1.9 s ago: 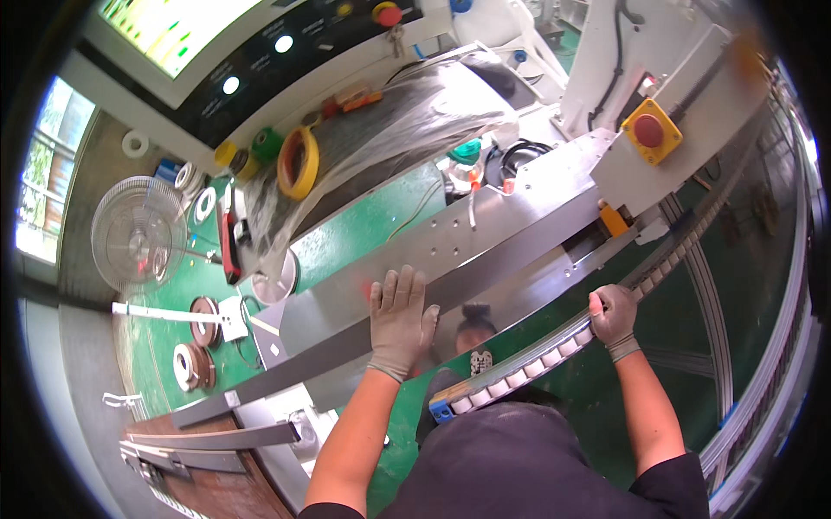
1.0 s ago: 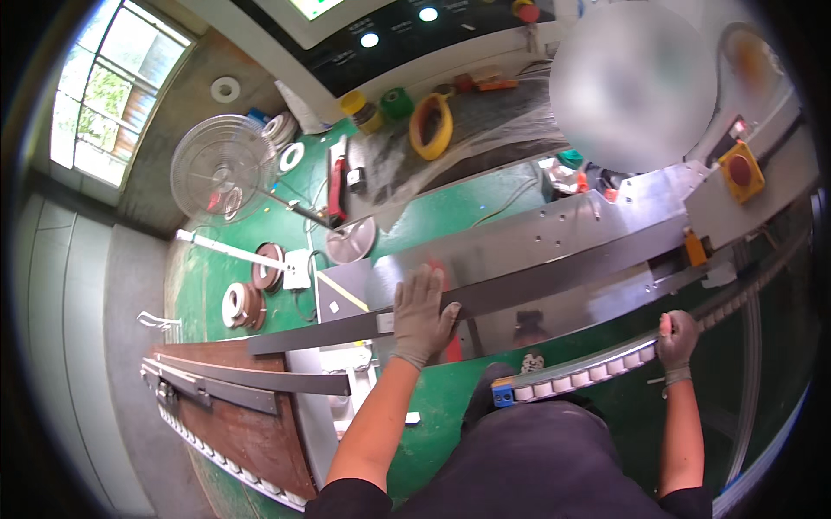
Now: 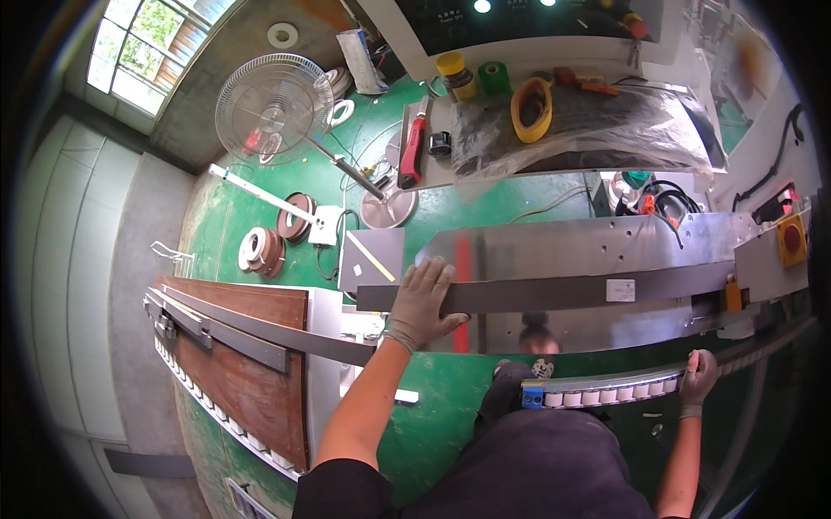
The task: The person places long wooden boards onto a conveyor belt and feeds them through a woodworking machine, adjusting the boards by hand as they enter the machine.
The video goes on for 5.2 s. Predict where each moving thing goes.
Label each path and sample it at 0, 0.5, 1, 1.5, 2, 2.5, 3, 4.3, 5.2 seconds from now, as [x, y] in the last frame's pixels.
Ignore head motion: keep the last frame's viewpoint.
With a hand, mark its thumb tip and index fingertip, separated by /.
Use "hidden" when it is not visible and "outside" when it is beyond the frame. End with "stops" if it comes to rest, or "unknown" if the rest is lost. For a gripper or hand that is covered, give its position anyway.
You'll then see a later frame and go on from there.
long dark gray board with white label: [558, 293] [594, 294] [633, 289] [661, 294] [693, 284] hidden hidden hidden hidden
long dark gray board with white label: [247, 324] [247, 324] [247, 324] [247, 324] [247, 324] [247, 324] [251, 320] [360, 367] [330, 357]
left hand: [464, 316]/[447, 269] [560, 316]/[547, 270] [549, 320]/[556, 283] [598, 322]/[588, 260] [671, 306]/[669, 247] [584, 330]/[592, 296] [355, 371]/[341, 336] [497, 397]/[504, 362] [502, 395]/[511, 360]
right hand: [696, 351]/[694, 360] [699, 352]/[698, 362] [696, 353]/[694, 362] [688, 362]/[686, 369] [683, 361]/[682, 369] [688, 351]/[684, 358] [675, 342]/[677, 350] [536, 385]/[526, 391] [539, 382]/[541, 377]

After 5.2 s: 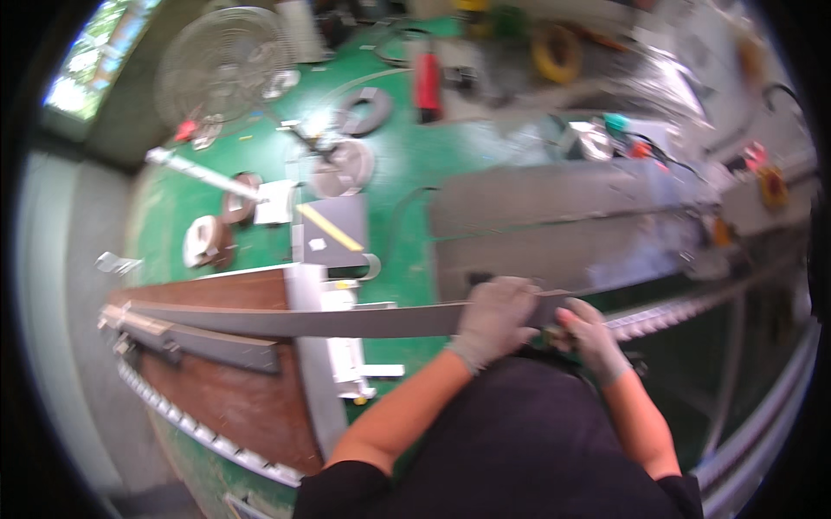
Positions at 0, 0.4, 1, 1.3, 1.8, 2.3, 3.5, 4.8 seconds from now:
long dark gray board with white label: [344, 323] [282, 334] [441, 267] [508, 247] [563, 244] [621, 229] [548, 242] [554, 245]
left hand: [530, 329]/[533, 290] [414, 343]/[402, 296] [457, 288]/[456, 246] [496, 270]/[508, 238] [541, 266]/[542, 234] [616, 248]/[619, 216] [609, 242]/[604, 201] [544, 237]/[518, 201]
right hand: [560, 310]/[557, 307] [655, 295]/[644, 298] [673, 285]/[673, 273] [669, 301]/[670, 296] [668, 307]/[669, 304] [662, 306]/[664, 306] [682, 285]/[683, 296] [684, 288]/[686, 301]

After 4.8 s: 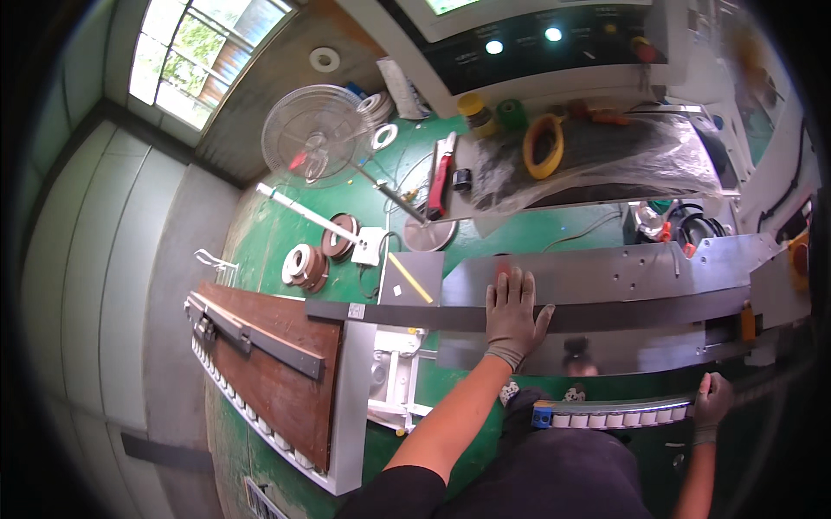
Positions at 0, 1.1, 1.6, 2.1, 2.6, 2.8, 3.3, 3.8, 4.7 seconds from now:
long dark gray board with white label: [552, 317] [583, 321] [612, 311] [642, 319] [685, 310] [692, 313] [717, 297] hidden hidden
left hand: [548, 308]/[526, 274] [591, 314]/[572, 277] [521, 334]/[517, 294] [536, 342]/[518, 286] [608, 336]/[615, 312] [631, 330]/[641, 310] [695, 318]/[700, 272] [575, 371]/[585, 342] [323, 369]/[309, 367]
right hand: [708, 373]/[709, 388] [712, 374]/[713, 389] [711, 369]/[712, 385] [707, 373]/[707, 387] [698, 376]/[699, 387] [696, 379]/[695, 391] [697, 376]/[697, 386] [710, 363]/[710, 366] [450, 361]/[462, 358]

